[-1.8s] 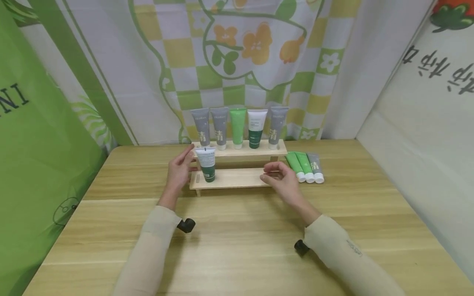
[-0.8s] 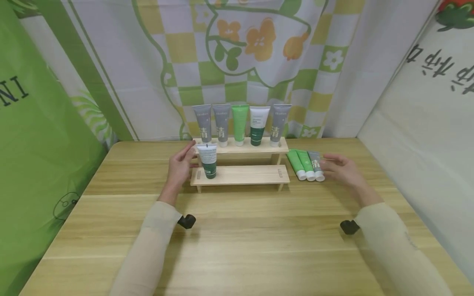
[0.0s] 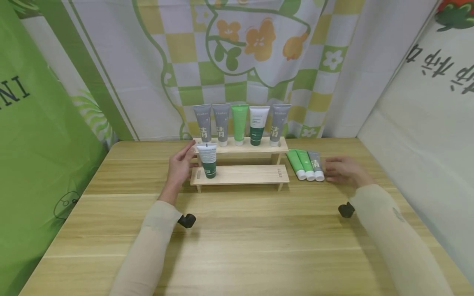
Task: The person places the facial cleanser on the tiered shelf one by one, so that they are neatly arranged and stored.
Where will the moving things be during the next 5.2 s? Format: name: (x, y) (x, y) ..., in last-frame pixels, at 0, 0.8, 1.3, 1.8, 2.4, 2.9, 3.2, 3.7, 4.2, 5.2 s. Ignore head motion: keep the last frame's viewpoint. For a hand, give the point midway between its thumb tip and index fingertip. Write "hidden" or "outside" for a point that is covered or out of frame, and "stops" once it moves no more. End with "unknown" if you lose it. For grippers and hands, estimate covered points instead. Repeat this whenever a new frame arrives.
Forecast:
gray facial cleanser tube: (316, 165) (315, 164) (315, 164) (316, 165) (317, 166) (312, 166) (308, 165) (298, 164) (284, 163) (251, 160)
right hand: (327, 162) (320, 164) (319, 163) (319, 164) (319, 163) (315, 165) (310, 165) (301, 166) (288, 165) (256, 161)

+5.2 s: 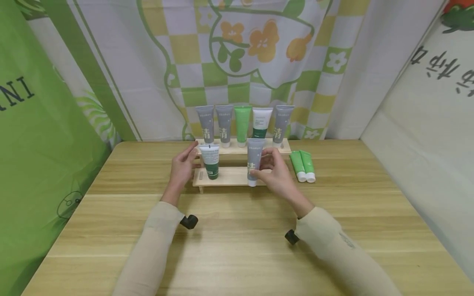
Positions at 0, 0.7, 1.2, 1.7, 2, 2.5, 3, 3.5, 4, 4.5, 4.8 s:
gray facial cleanser tube: (254, 161) (238, 158) (233, 160) stops
right hand: (259, 163) (243, 159) (239, 162) (237, 162) (237, 163) (238, 166) (252, 167) (271, 169) (289, 168) (301, 166) (307, 165)

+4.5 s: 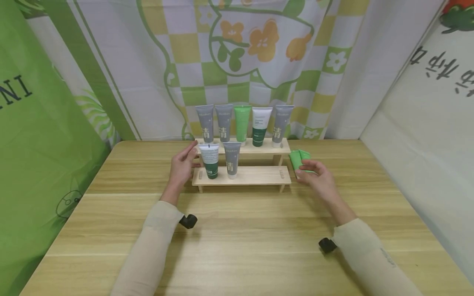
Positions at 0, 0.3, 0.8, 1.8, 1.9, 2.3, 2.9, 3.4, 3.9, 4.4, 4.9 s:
green facial cleanser tube: (306, 156) (306, 156) (306, 156) (307, 166) (307, 166) (306, 165) (305, 165) (306, 167) (308, 170) (305, 170) (299, 166)
right hand: (301, 166) (306, 165) (313, 161) (314, 162) (313, 162) (311, 163) (310, 164) (310, 164) (312, 166) (309, 168) (301, 165)

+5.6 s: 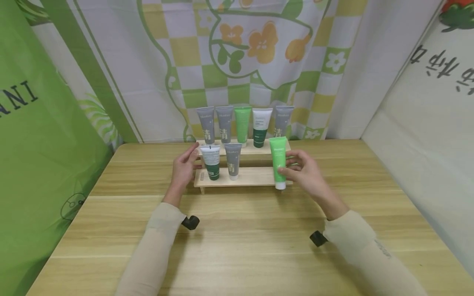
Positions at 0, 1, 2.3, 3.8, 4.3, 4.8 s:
green facial cleanser tube: (279, 163) (259, 159) (255, 161) stops
right hand: (284, 162) (264, 160) (260, 162) (283, 164) (296, 159) (302, 158)

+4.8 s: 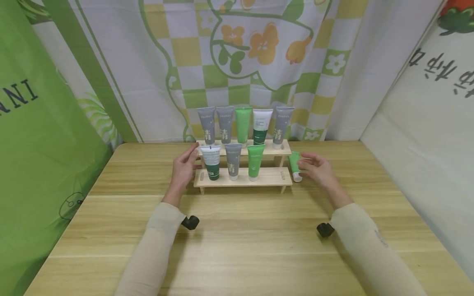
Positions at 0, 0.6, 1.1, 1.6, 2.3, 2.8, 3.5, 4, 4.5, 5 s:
green facial cleanser tube: (295, 165) (295, 165) (295, 167) (294, 165) (296, 165) (299, 164) (301, 160) (289, 160) (283, 158) (279, 159)
right hand: (302, 158) (306, 158) (302, 161) (297, 164) (298, 165) (301, 162) (302, 160) (291, 164) (283, 162) (281, 162)

